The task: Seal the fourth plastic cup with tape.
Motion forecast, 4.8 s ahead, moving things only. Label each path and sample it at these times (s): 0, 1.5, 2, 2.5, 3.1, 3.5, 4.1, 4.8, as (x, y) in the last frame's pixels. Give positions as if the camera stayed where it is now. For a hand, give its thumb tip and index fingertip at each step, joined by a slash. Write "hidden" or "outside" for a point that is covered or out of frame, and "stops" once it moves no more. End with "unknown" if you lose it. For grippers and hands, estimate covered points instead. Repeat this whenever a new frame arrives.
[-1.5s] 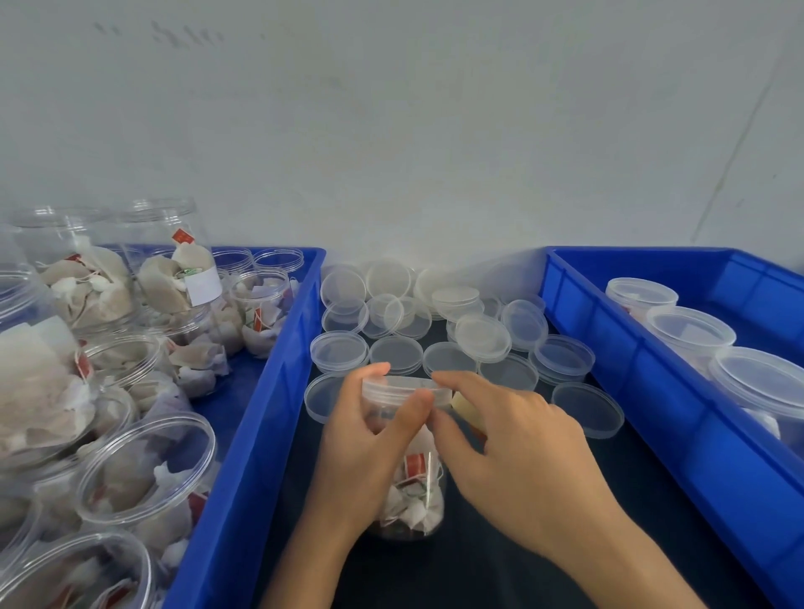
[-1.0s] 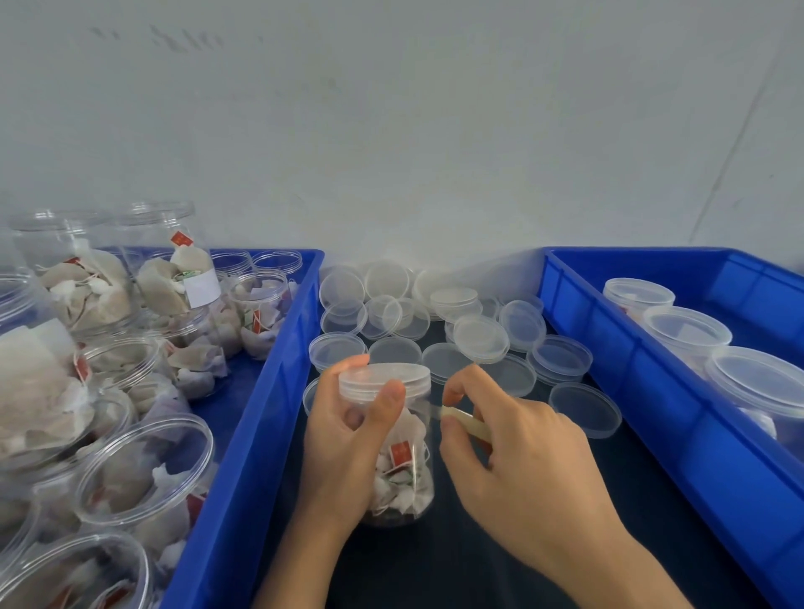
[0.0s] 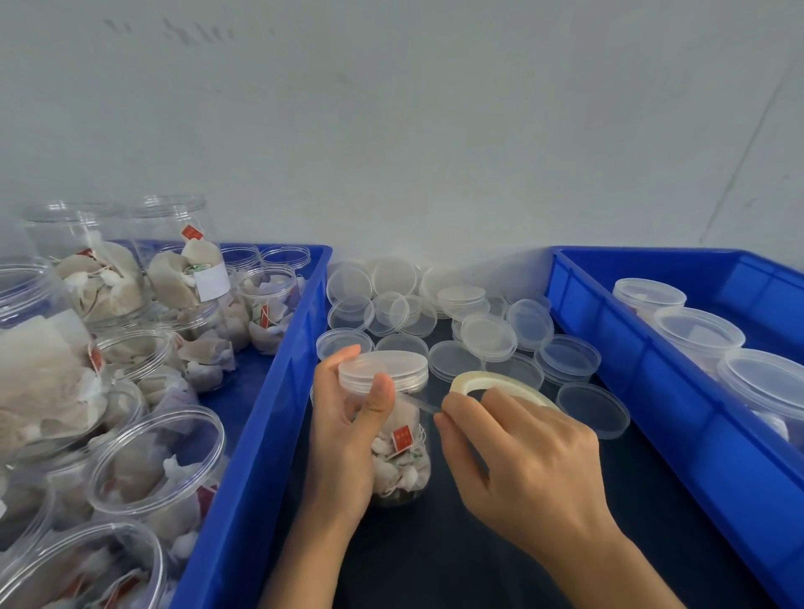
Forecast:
clear lidded plastic cup of tea bags: (391, 429) (411, 444) (415, 450) (410, 447) (383, 446) (382, 448) (407, 448) (473, 424)
roll of clear tape: (502, 397) (484, 441) (489, 430) (499, 434) (508, 439) (513, 440) (498, 438) (495, 438)
left hand: (382, 380)/(363, 344) (436, 406)/(407, 343) (449, 405)/(421, 382) (442, 400)/(405, 387) (386, 390)/(363, 385) (398, 393)/(363, 380) (412, 382)/(385, 375) (450, 369)/(446, 337)
right hand: (458, 404)/(467, 423) (450, 401)/(456, 416) (451, 402)/(460, 420) (481, 397)/(501, 419) (463, 424)/(473, 437) (458, 434)/(462, 383) (463, 406)/(456, 381) (455, 375)/(450, 341)

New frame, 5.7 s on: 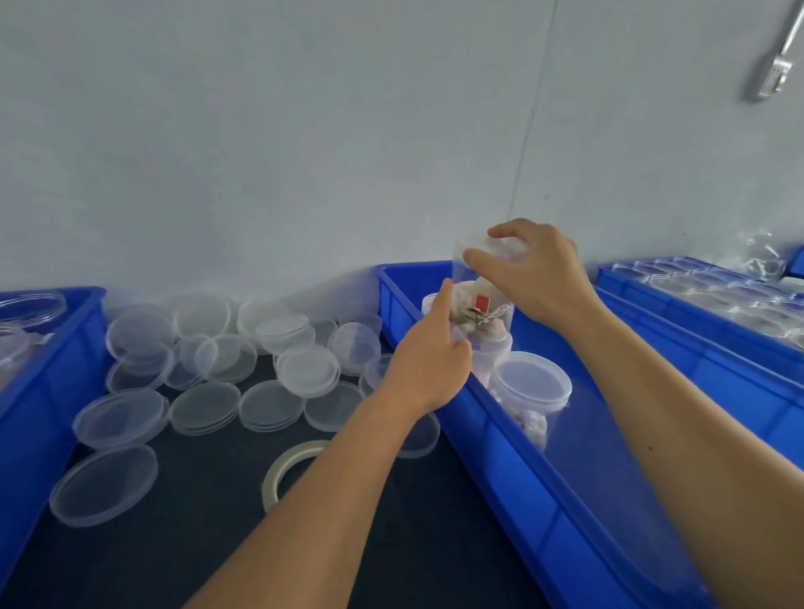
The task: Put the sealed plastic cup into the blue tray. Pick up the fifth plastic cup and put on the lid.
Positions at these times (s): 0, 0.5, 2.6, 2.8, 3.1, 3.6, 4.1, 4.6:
clear lidded plastic cup of tea bags: (485, 289) (486, 291) hidden hidden (475, 302) stops
roll of clear tape: (310, 481) (310, 481) (310, 481) (310, 481) (310, 481) (286, 497) (284, 509) (284, 509)
small clear plastic cup of tea bags: hidden hidden hidden hidden (16, 467) (91, 465) (125, 438) (125, 447)
round translucent plastic lid: (308, 369) (308, 369) (308, 369) (308, 369) (308, 369) (308, 369) (308, 369) (234, 379)
left hand: (459, 340)/(448, 274) (461, 361)/(451, 295) unknown

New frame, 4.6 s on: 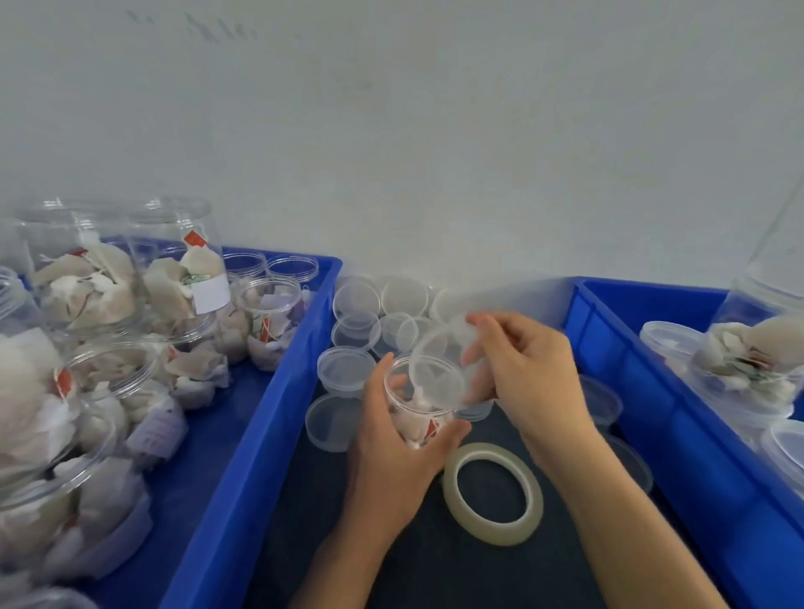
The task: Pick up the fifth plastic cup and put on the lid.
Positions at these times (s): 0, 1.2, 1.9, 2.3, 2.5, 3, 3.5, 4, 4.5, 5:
small clear plastic cup of tea bags: (422, 408) (421, 415) (426, 422) (436, 429) (436, 434) (440, 445) (432, 440) (430, 437) stops
round translucent plastic lid: (450, 364) (423, 374) (431, 381) (440, 387) (441, 388) (449, 395) (436, 391) (428, 392) (430, 391) (434, 389)
left hand: (472, 433)/(406, 352) (456, 410)/(402, 350) (460, 422)/(414, 361) (467, 430)/(428, 372) (465, 424)/(431, 368) (480, 436)/(440, 367) (462, 430)/(426, 375) (462, 439)/(418, 378) (460, 436)/(419, 383) (463, 437)/(427, 372)
right hand: (487, 319)/(469, 326) (409, 405)/(398, 363) (411, 413)/(424, 366) (415, 412)/(435, 379) (433, 419)/(432, 381) (447, 420)/(439, 390) (437, 419)/(437, 375) (416, 433)/(446, 387) (402, 428)/(445, 393) (410, 425)/(445, 392)

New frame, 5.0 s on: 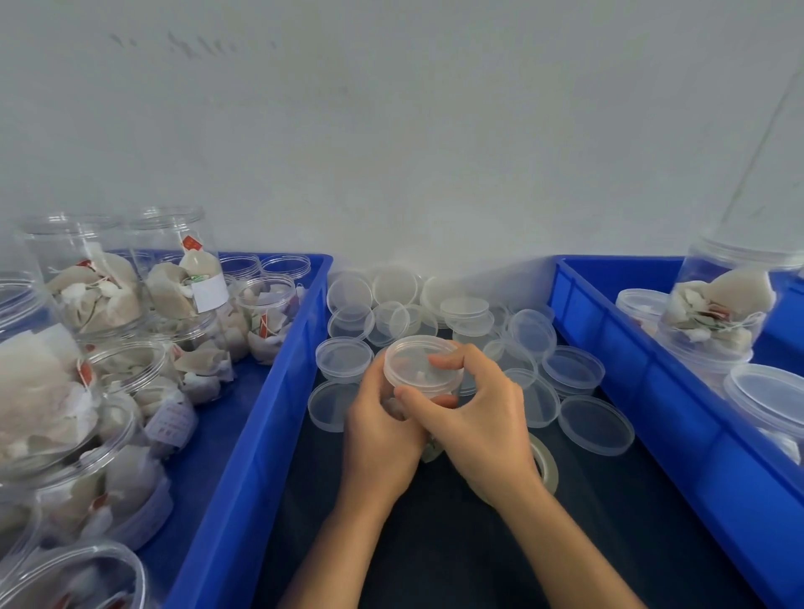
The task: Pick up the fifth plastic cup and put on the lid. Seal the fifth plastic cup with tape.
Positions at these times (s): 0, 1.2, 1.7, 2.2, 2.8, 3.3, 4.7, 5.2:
roll of clear tape: (510, 471) (508, 423) (502, 416) (494, 431) (498, 437) (507, 439) (507, 448) (504, 451)
small clear plastic cup of tea bags: (423, 399) (411, 386) (411, 386) (411, 386) (411, 386) (412, 388) (407, 416) (398, 412)
round translucent plastic lid: (423, 362) (412, 358) (412, 358) (412, 358) (412, 358) (412, 359) (402, 358) (393, 353)
left hand: (452, 402)/(416, 346) (451, 411)/(452, 400) (469, 420)/(473, 408) (464, 423)/(465, 427) (454, 421)/(450, 420) (436, 393)/(388, 344) (396, 372)/(385, 336) (387, 367)/(368, 328)
right hand: (403, 393)/(433, 362) (483, 439)/(482, 396) (481, 448)/(476, 412) (472, 443)/(468, 410) (471, 428)/(458, 427) (477, 424)/(466, 434) (474, 428)/(481, 437) (451, 455)/(451, 397)

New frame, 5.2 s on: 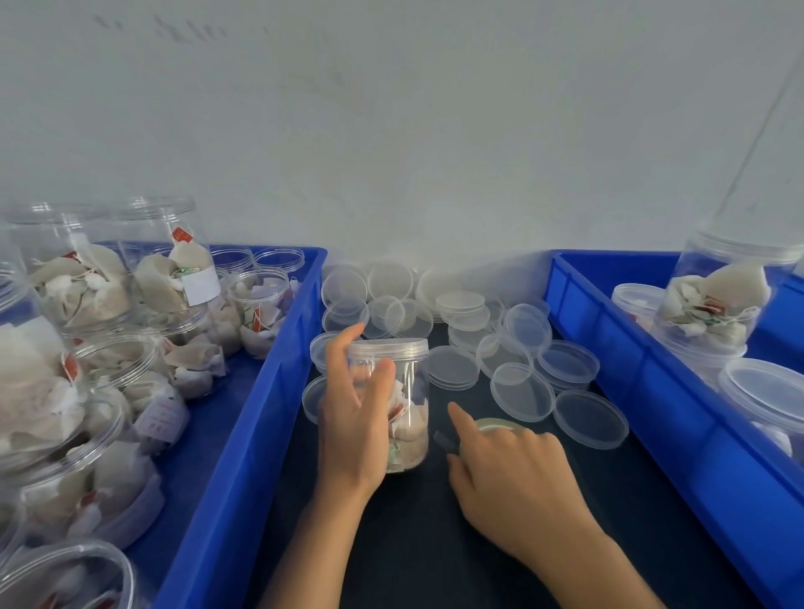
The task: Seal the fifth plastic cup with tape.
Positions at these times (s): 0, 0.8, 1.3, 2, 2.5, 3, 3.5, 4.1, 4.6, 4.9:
roll of clear tape: (500, 446) (505, 460) (505, 460) (505, 460) (505, 460) (489, 449) (488, 404) (499, 406) stops
small clear plastic cup of tea bags: (393, 407) (415, 394) (441, 442) (417, 406) (392, 405) (384, 410) (393, 412) (418, 411) stops
round translucent plastic lid: (388, 348) (425, 352) (452, 375) (420, 360) (373, 349) (367, 356) (388, 357) (423, 359) stops
left hand: (383, 362)/(364, 322) (463, 410)/(409, 342) (460, 415)/(457, 365) (470, 424)/(426, 358) (401, 353)/(370, 342) (365, 355)/(365, 361) (409, 361)/(380, 347) (444, 400)/(410, 344) (453, 390)/(408, 341) (462, 379)/(413, 341)
right hand: (447, 449)/(446, 391) (386, 371)/(415, 357) (473, 413)/(408, 353) (389, 370)/(438, 372) (443, 300)/(421, 335) (441, 446)/(451, 430) (472, 385)/(463, 385) (462, 382)/(463, 392) (465, 380)/(463, 388) (468, 383)/(469, 389)

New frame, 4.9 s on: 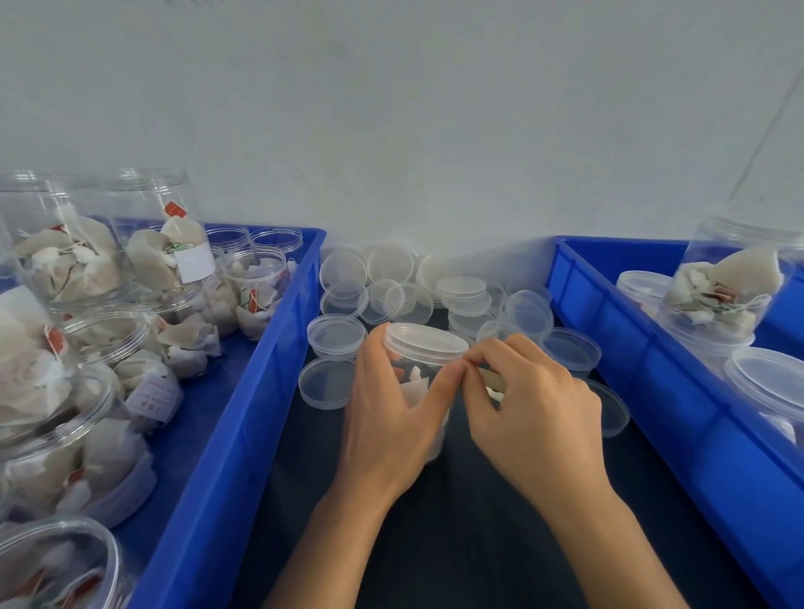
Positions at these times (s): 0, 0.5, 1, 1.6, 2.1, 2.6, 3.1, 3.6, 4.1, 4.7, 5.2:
small clear plastic cup of tea bags: (418, 394) (417, 399) (420, 408) (432, 419) (415, 408) (414, 414) (412, 424) (421, 415) (414, 411) (413, 420) (414, 410)
round translucent plastic lid: (426, 342) (421, 343) (423, 347) (436, 357) (419, 349) (419, 355) (421, 362) (436, 356) (425, 355) (427, 362) (428, 354)
left hand: (462, 361)/(412, 322) (445, 358)/(397, 329) (434, 356)/(413, 341) (462, 374)/(426, 350) (432, 361)/(421, 346) (437, 352)/(418, 352) (407, 350)/(421, 361) (421, 340)/(408, 321) (424, 352)/(408, 335) (413, 351)/(416, 342) (445, 358)/(418, 350)
right hand: (468, 365)/(469, 372) (453, 363)/(466, 350) (480, 367)/(472, 358) (484, 373)/(466, 356) (475, 378)/(478, 370) (473, 375)/(470, 373) (468, 382)/(446, 358) (466, 375)/(454, 365) (464, 373)/(453, 347) (461, 375)/(455, 357) (464, 378)/(454, 354)

